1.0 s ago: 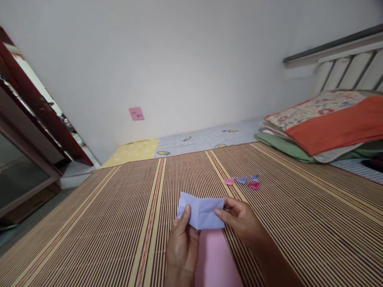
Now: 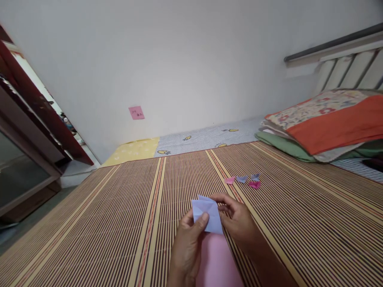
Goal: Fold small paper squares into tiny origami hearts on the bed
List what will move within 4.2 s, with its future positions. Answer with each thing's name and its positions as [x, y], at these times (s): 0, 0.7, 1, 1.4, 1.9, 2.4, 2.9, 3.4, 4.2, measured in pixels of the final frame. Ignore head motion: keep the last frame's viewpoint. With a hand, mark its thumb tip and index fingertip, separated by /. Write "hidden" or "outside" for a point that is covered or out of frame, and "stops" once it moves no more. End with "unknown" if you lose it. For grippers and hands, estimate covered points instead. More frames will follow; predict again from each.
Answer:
lavender paper sheet: [208, 214] [208, 208] [209, 204] [214, 211] [213, 213] [206, 210] [214, 199] [210, 200] [211, 216]
left hand: [209, 212]/[209, 205] [207, 210]/[192, 197] [206, 209]/[206, 216] [208, 211]/[210, 228] [206, 212]/[209, 234] [195, 206]/[199, 226] [201, 208]/[203, 211] [204, 207]/[208, 214] [209, 216]/[206, 207]
right hand: [210, 207]/[207, 200] [214, 202]/[217, 214] [216, 199]/[219, 212] [218, 197]/[222, 213] [217, 198]/[223, 215] [203, 221]/[205, 225] [218, 195]/[215, 203] [218, 195]/[215, 210] [215, 218]/[210, 212]

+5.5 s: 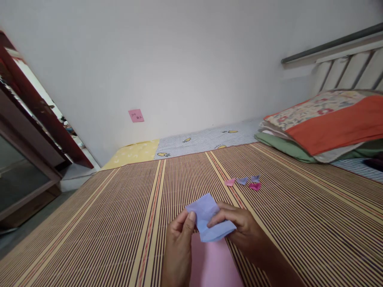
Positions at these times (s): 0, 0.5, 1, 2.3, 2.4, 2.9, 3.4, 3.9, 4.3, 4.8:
lavender paper sheet: [208, 218] [208, 213] [210, 213] [209, 215] [209, 215] [212, 218] [214, 220] [216, 220] [221, 220] [212, 211]
left hand: [196, 211]/[203, 214] [196, 212]/[207, 218] [204, 212]/[213, 214] [201, 210]/[212, 216] [201, 210]/[212, 216] [205, 211]/[216, 218] [207, 212]/[212, 220] [206, 211]/[211, 228] [216, 214]/[217, 227] [203, 211]/[205, 219]
right hand: [211, 226]/[208, 232] [211, 214]/[211, 228] [212, 214]/[218, 231] [214, 209]/[219, 227] [214, 209]/[219, 227] [216, 206]/[222, 221] [215, 208]/[224, 222] [216, 208]/[224, 219] [217, 207]/[221, 194] [218, 207]/[223, 215]

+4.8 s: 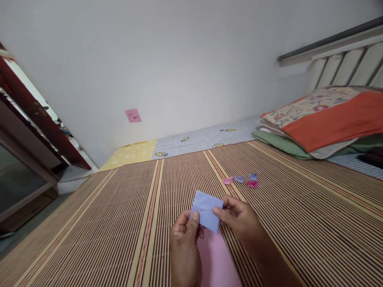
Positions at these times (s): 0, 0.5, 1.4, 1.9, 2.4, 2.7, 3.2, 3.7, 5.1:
lavender paper sheet: [207, 210] [206, 210] [206, 212] [212, 215] [217, 214] [218, 215] [221, 217] [223, 276] hidden
left hand: [198, 211]/[200, 219] [200, 210]/[199, 214] [194, 212]/[193, 210] [206, 212]/[207, 217] [210, 212]/[210, 214] [208, 211]/[209, 219] [209, 211]/[210, 219] outside unknown
right hand: [213, 206]/[218, 214] [216, 204]/[225, 220] [209, 224]/[217, 235] [223, 211]/[223, 211] [219, 207]/[229, 219] [218, 209]/[227, 218] [236, 195]/[229, 196] [229, 268]/[232, 275] unknown

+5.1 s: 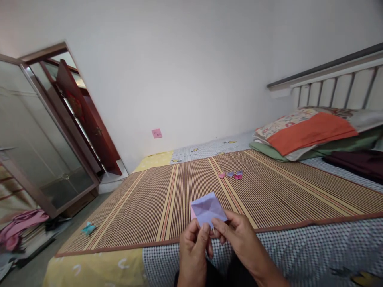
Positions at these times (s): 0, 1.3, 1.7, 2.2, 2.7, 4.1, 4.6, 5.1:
lavender paper sheet: [208, 210] [211, 208] [208, 214] [218, 233] [201, 217] [208, 212] [208, 213] [203, 214]
left hand: [208, 222]/[211, 233] [195, 216]/[203, 231] [198, 216]/[207, 227] [213, 224]/[218, 239] [203, 215]/[209, 237] [206, 219]/[216, 220] [212, 222]/[215, 221] [211, 220]/[210, 219]
right hand: [212, 217]/[214, 229] [219, 209]/[223, 223] [218, 214]/[221, 228] [218, 218]/[213, 215] [225, 227]/[210, 220] [224, 215]/[230, 228] [223, 216]/[230, 231] [221, 217]/[228, 232]

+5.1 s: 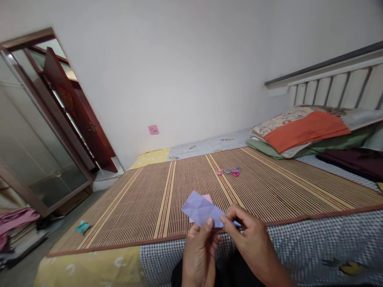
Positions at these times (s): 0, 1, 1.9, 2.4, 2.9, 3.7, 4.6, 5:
lavender paper sheet: [204, 211] [198, 209] [215, 209] [216, 210] [210, 208] [213, 209] [205, 209] [201, 208]
left hand: [212, 217]/[210, 216] [201, 216]/[196, 212] [219, 222]/[214, 224] [217, 220]/[213, 220] [212, 216]/[210, 215] [213, 221]/[212, 218] [211, 218]/[205, 214] [205, 216]/[202, 215]
right hand: [223, 214]/[229, 229] [236, 207]/[235, 209] [222, 211]/[227, 225] [224, 213]/[229, 228] [225, 215]/[224, 214] [227, 211]/[229, 220] [221, 216]/[223, 223] [224, 215]/[224, 221]

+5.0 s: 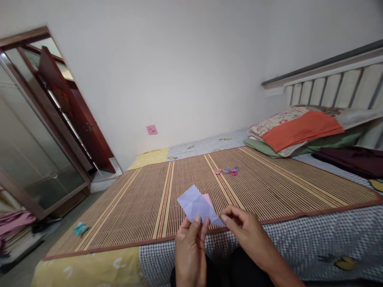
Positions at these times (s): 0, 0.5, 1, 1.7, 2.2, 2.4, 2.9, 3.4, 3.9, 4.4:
lavender paper sheet: [197, 206] [207, 210] [223, 234] [207, 218] [211, 215] [213, 221] [214, 224] [211, 220] [214, 219] [221, 226]
left hand: [201, 215]/[198, 214] [211, 220]/[211, 218] [204, 217]/[202, 210] [202, 214]/[211, 215] [210, 219]/[217, 221] [218, 225]/[223, 225] [220, 225]/[225, 233] [217, 221]/[222, 226] [224, 225]/[231, 234] [211, 219]/[214, 230]
right hand: [219, 214]/[219, 220] [217, 215]/[215, 217] [222, 222]/[225, 224] [227, 233]/[214, 236] [221, 215]/[224, 224] [222, 217]/[226, 225] [233, 205]/[236, 208] [227, 207]/[228, 218] [215, 214]/[214, 213] [217, 217]/[221, 229]

